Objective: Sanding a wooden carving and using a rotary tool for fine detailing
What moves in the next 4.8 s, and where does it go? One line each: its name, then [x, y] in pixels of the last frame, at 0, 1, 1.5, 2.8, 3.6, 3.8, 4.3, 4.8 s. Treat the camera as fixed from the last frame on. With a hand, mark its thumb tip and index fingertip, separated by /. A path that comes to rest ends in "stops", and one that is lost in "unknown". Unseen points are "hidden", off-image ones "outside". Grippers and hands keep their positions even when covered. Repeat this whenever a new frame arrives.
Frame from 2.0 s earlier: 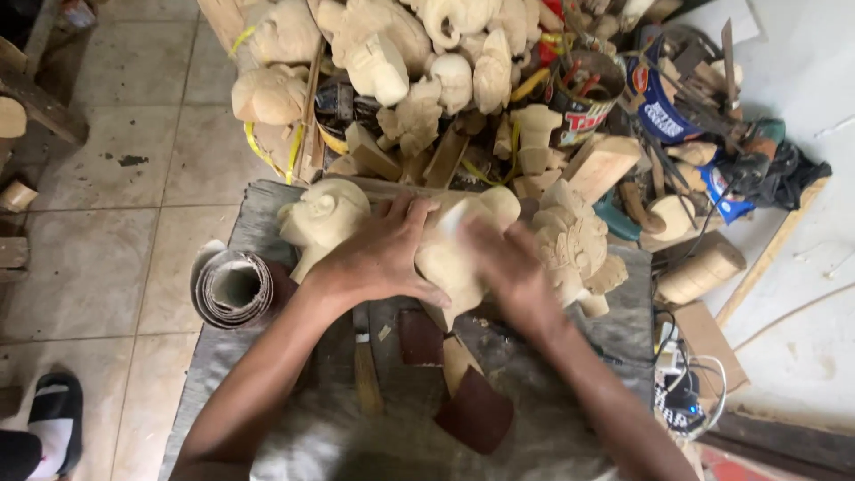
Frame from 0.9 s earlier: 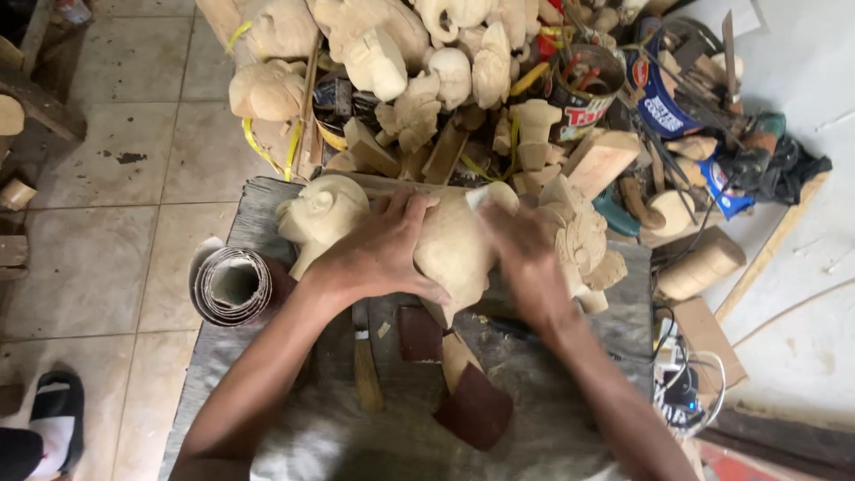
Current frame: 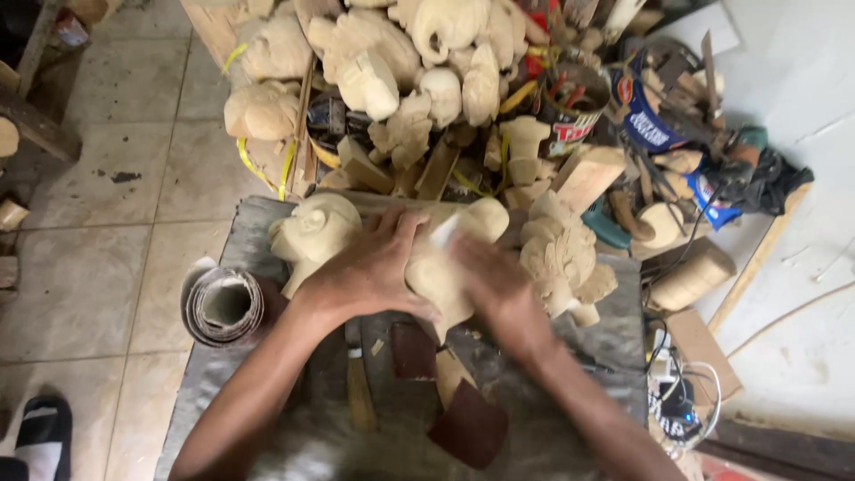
small folded sandpaper piece: [446, 231] [450, 229] [428, 255] [450, 231] [472, 220] [466, 221] [428, 253] [430, 248]
left hand: [439, 325]/[427, 224] [455, 333]/[418, 237] [451, 307]/[412, 241] [441, 310]/[417, 240] stops
right hand: [462, 273]/[450, 255] [463, 264]/[451, 246] [442, 299]/[429, 266] [467, 270]/[455, 250] [489, 254]/[468, 233] [462, 277]/[448, 262] [445, 282]/[431, 266] [446, 288]/[427, 267]

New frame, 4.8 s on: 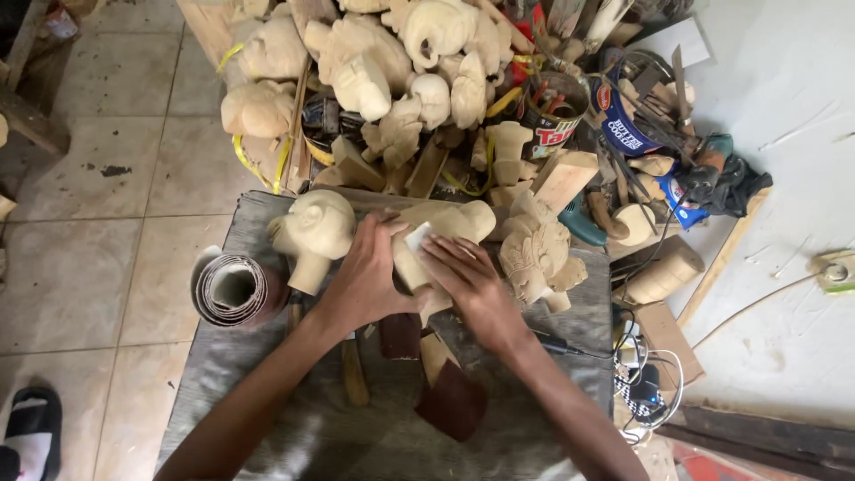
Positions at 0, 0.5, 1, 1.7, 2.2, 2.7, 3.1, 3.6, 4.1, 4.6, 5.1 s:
small folded sandpaper piece: [419, 238] [487, 214] [453, 236] [411, 239] [444, 219] [437, 225] [434, 213] [431, 217] [409, 232] [433, 219] [444, 220]
left hand: [429, 294]/[407, 231] [428, 294]/[407, 233] [424, 297]/[406, 233] [429, 292]/[401, 214] [433, 292]/[400, 215] [433, 296]/[399, 214] [436, 299]/[401, 215] stops
right hand: [433, 273]/[416, 254] [517, 230]/[499, 216] [473, 249]/[468, 243] [436, 256]/[419, 247] [456, 227]/[447, 222] [448, 241]/[435, 224] [437, 242]/[431, 224] [446, 243]/[434, 226] [401, 284]/[395, 244] [452, 262]/[442, 250] [455, 239]/[441, 225]

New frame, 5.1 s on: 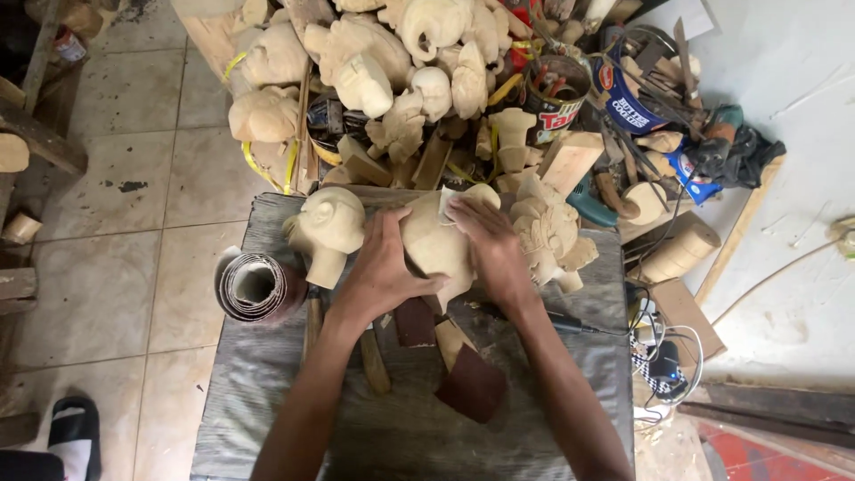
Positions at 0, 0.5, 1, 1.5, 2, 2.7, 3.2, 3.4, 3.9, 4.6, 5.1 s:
small folded sandpaper piece: [450, 207] [437, 223] [435, 223] [453, 207] [464, 202] [434, 228] [440, 227] [462, 201] [445, 214] [458, 201] [445, 213]
right hand: [461, 225]/[447, 212] [449, 249]/[432, 235] [440, 247]/[426, 234] [465, 235]/[452, 222] [467, 231]/[455, 215] [449, 249]/[425, 238] [466, 238]/[452, 226] [475, 226]/[459, 214] [432, 257]/[413, 246] [417, 283]/[409, 259] [420, 279]/[411, 255]

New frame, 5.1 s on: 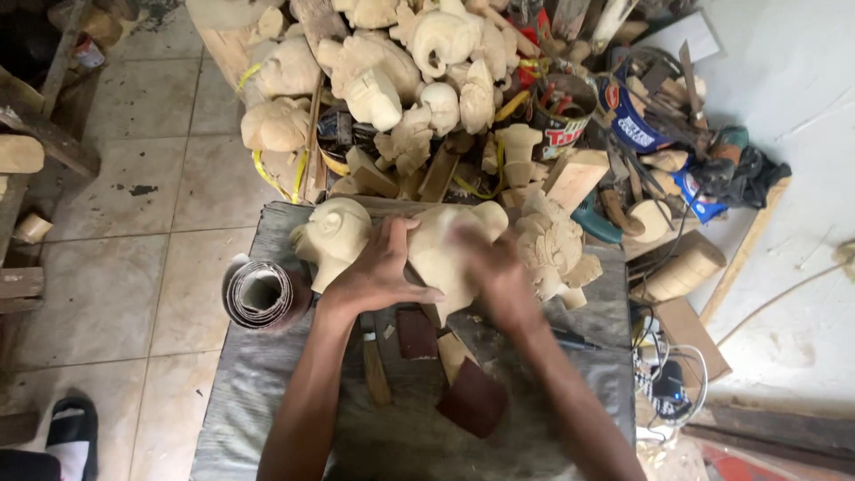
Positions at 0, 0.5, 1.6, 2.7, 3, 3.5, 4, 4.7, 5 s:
small folded sandpaper piece: [452, 228] [431, 239] [468, 217] [433, 244] [427, 256] [470, 215] [433, 236] [475, 218] [469, 217]
right hand: [424, 292]/[416, 268] [473, 265]/[460, 252] [481, 240]/[467, 226] [441, 278]/[427, 259] [428, 286]/[421, 270] [480, 237]/[466, 226] [475, 245]/[461, 233] [480, 242]/[468, 227] [474, 246]/[464, 230]

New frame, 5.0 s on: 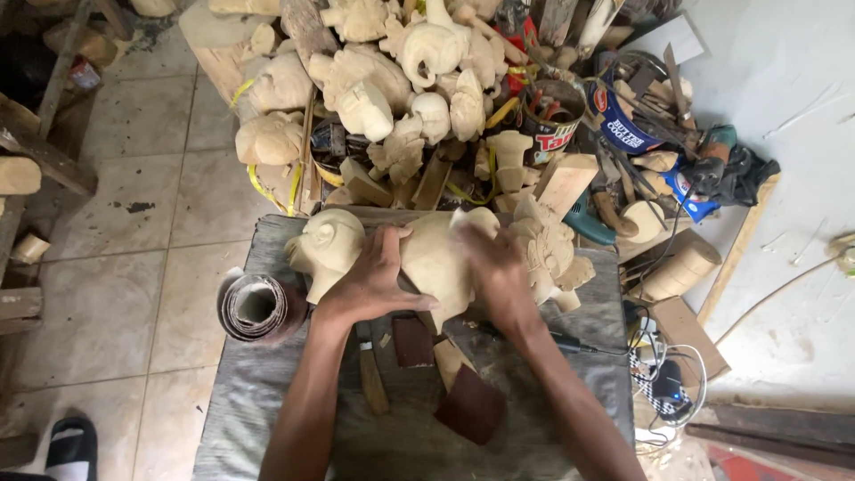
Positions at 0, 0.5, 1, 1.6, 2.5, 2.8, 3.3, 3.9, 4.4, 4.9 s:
small folded sandpaper piece: [458, 222] [518, 219] [522, 222] [517, 219] [506, 217] [436, 237] [416, 256] [419, 254] [456, 222] [453, 226]
right hand: [465, 251]/[454, 235] [544, 217]/[533, 209] [549, 218]/[558, 220] [534, 227]/[546, 225] [510, 224]/[520, 226] [443, 268]/[420, 240] [422, 285]/[411, 263] [420, 303]/[414, 266] [465, 252]/[456, 234] [448, 262]/[441, 245]

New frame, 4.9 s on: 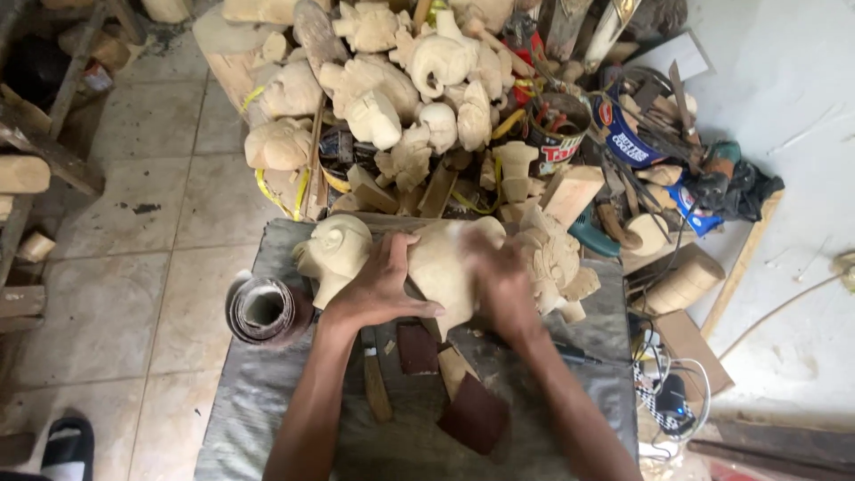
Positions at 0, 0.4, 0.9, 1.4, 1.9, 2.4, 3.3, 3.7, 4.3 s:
small folded sandpaper piece: [461, 235] [460, 233] [442, 243] [433, 249] [468, 229] [456, 248] [428, 251] stops
right hand: [455, 270]/[448, 253] [460, 274]/[456, 255] [473, 253]/[466, 240] [446, 268]/[442, 257] [477, 251]/[466, 242] [475, 275]/[453, 265] [448, 280]/[432, 269] [449, 281]/[433, 270] [453, 281]/[442, 281]

